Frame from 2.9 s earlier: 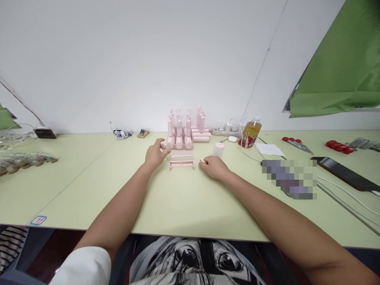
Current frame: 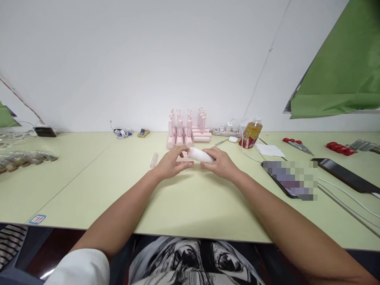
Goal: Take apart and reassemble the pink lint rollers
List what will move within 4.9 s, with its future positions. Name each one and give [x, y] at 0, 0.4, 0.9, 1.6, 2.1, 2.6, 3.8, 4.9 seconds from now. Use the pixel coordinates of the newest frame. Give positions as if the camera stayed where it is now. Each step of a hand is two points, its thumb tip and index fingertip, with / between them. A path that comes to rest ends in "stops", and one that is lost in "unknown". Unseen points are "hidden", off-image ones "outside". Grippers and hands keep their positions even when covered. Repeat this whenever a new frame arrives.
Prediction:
white lint roll: [201, 155] [200, 159] [198, 158] [203, 152] [198, 158] [185, 151] hidden hidden
round pink end cap: [189, 152] [187, 158] [183, 156] [177, 168] [173, 179] stops
round pink end cap: hidden hidden hidden hidden hidden [200, 182] [190, 170] [187, 180]
left hand: [191, 164]/[191, 150] [191, 165]/[188, 156] [184, 158]/[181, 154] [174, 179]/[173, 180] [188, 155]/[187, 147] [176, 147]/[175, 153] [181, 154]/[179, 152] [167, 142]/[166, 146]
right hand: [203, 163]/[200, 153] [202, 166]/[197, 154] [200, 164]/[199, 153] [204, 158]/[203, 151] [199, 163]/[197, 156] [205, 159]/[203, 161] [190, 169]/[192, 172] [217, 155]/[217, 155]

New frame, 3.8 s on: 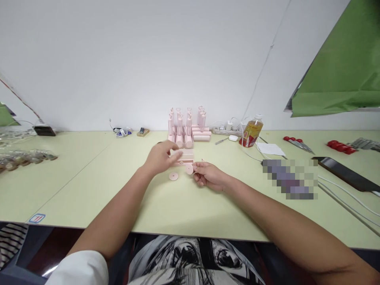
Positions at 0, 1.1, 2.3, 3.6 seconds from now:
round pink end cap: [189, 169] [187, 177] stops
left hand: [181, 153]/[178, 151] [166, 140]/[166, 144] [148, 154]/[145, 155] [150, 155]/[149, 155]
right hand: [189, 167]/[192, 170] [217, 153]/[217, 153] [211, 159]/[214, 158] [211, 163]/[211, 156]

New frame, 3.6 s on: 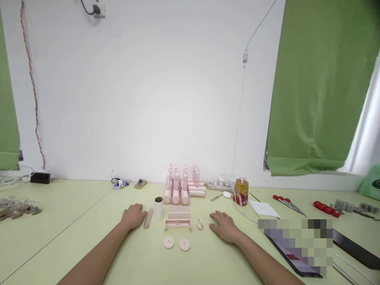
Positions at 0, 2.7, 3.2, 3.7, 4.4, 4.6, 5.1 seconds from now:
white lint roll: [159, 208] [159, 208] [159, 208] [159, 208] [156, 200] [168, 210] [178, 222]

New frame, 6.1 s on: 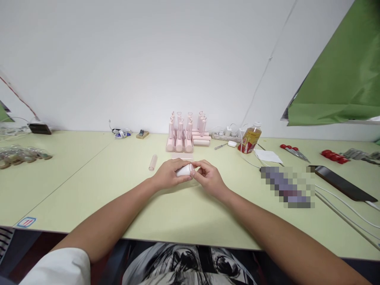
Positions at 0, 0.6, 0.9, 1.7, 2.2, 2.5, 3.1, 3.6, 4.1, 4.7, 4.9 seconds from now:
white lint roll: [185, 170] [185, 171] [182, 166] [182, 166] [184, 164] [186, 168] [193, 166] stops
round pink end cap: [173, 180] [173, 180] [173, 180] [173, 180] [173, 180] [173, 180] [175, 177] [177, 174] [179, 161] stops
round pink end cap: [192, 169] [192, 171] [191, 164] [190, 165] [176, 154] hidden hidden hidden hidden hidden hidden
left hand: [192, 178]/[194, 165] [191, 178]/[194, 166] [190, 173]/[190, 161] [190, 174]/[189, 162] [180, 158]/[170, 158] [178, 153]/[172, 159] [183, 173]/[179, 176] [178, 176]/[178, 174] [181, 163]/[182, 159] [182, 166]/[184, 161] [182, 168]/[183, 156]
right hand: [191, 172]/[189, 166] [190, 173]/[189, 167] [202, 163]/[203, 154] [191, 175]/[190, 162] [194, 172]/[193, 160] [188, 183]/[191, 158] [191, 176]/[191, 163] [190, 176]/[193, 163] [188, 175]/[190, 166] stops

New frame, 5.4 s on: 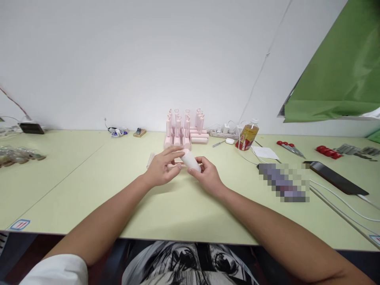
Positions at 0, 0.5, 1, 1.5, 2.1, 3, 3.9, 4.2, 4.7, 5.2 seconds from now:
white lint roll: [191, 162] [195, 156] [191, 160] [194, 162] [187, 173] [187, 179] [193, 180] [194, 180] [192, 173] [191, 176]
pink roller frame: hidden [182, 165] [170, 185] [176, 183] [178, 182] [181, 186] [191, 192] [192, 193] [190, 186] [189, 191]
round pink end cap: [185, 153] [190, 145] [190, 148] hidden hidden hidden hidden hidden hidden hidden
left hand: [180, 166]/[187, 155] [178, 170]/[179, 168] [176, 176]/[176, 175] [175, 169]/[180, 166] [174, 166]/[177, 162] [175, 171]/[183, 169] [181, 181]/[179, 183] [184, 182]/[182, 182] [189, 174]/[189, 164] [188, 178]/[187, 169]
right hand: [188, 170]/[192, 164] [193, 165]/[197, 156] [190, 169]/[193, 160] [192, 167]/[195, 156] [183, 180]/[186, 161] [190, 185]/[182, 164] [196, 190]/[181, 174] [198, 191]/[181, 176] [187, 180]/[183, 159] [186, 185]/[178, 165]

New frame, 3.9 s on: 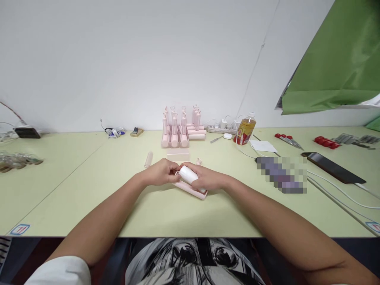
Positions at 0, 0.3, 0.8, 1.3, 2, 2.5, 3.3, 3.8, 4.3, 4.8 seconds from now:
white lint roll: [191, 177] [191, 177] [189, 170] [188, 173] [189, 169] [197, 163] [205, 159] [204, 160] [201, 162] [201, 162]
pink roller frame: [189, 189] [190, 190] [187, 183] [186, 188] [188, 183] [190, 167] [197, 160] [196, 161] [194, 163] [194, 164]
translucent pink roller handle: [148, 159] [148, 159] [148, 159] [148, 159] [148, 159] [149, 155] [179, 162] [181, 164] stops
left hand: [179, 179]/[177, 181] [182, 179]/[180, 179] [186, 171]/[186, 161] [185, 175]/[184, 166] [185, 170]/[182, 158] [155, 154]/[148, 152] [178, 167]/[183, 160] [179, 169]/[184, 162] [179, 169]/[183, 164] [179, 169]/[183, 167]
right hand: [194, 187]/[179, 172] [196, 188]/[179, 173] [185, 177]/[180, 157] [183, 182]/[175, 163] [183, 176]/[183, 155] [192, 161]/[194, 150] [203, 152]/[201, 147] [202, 153]/[200, 147] [198, 157]/[199, 148] [196, 158]/[198, 150]

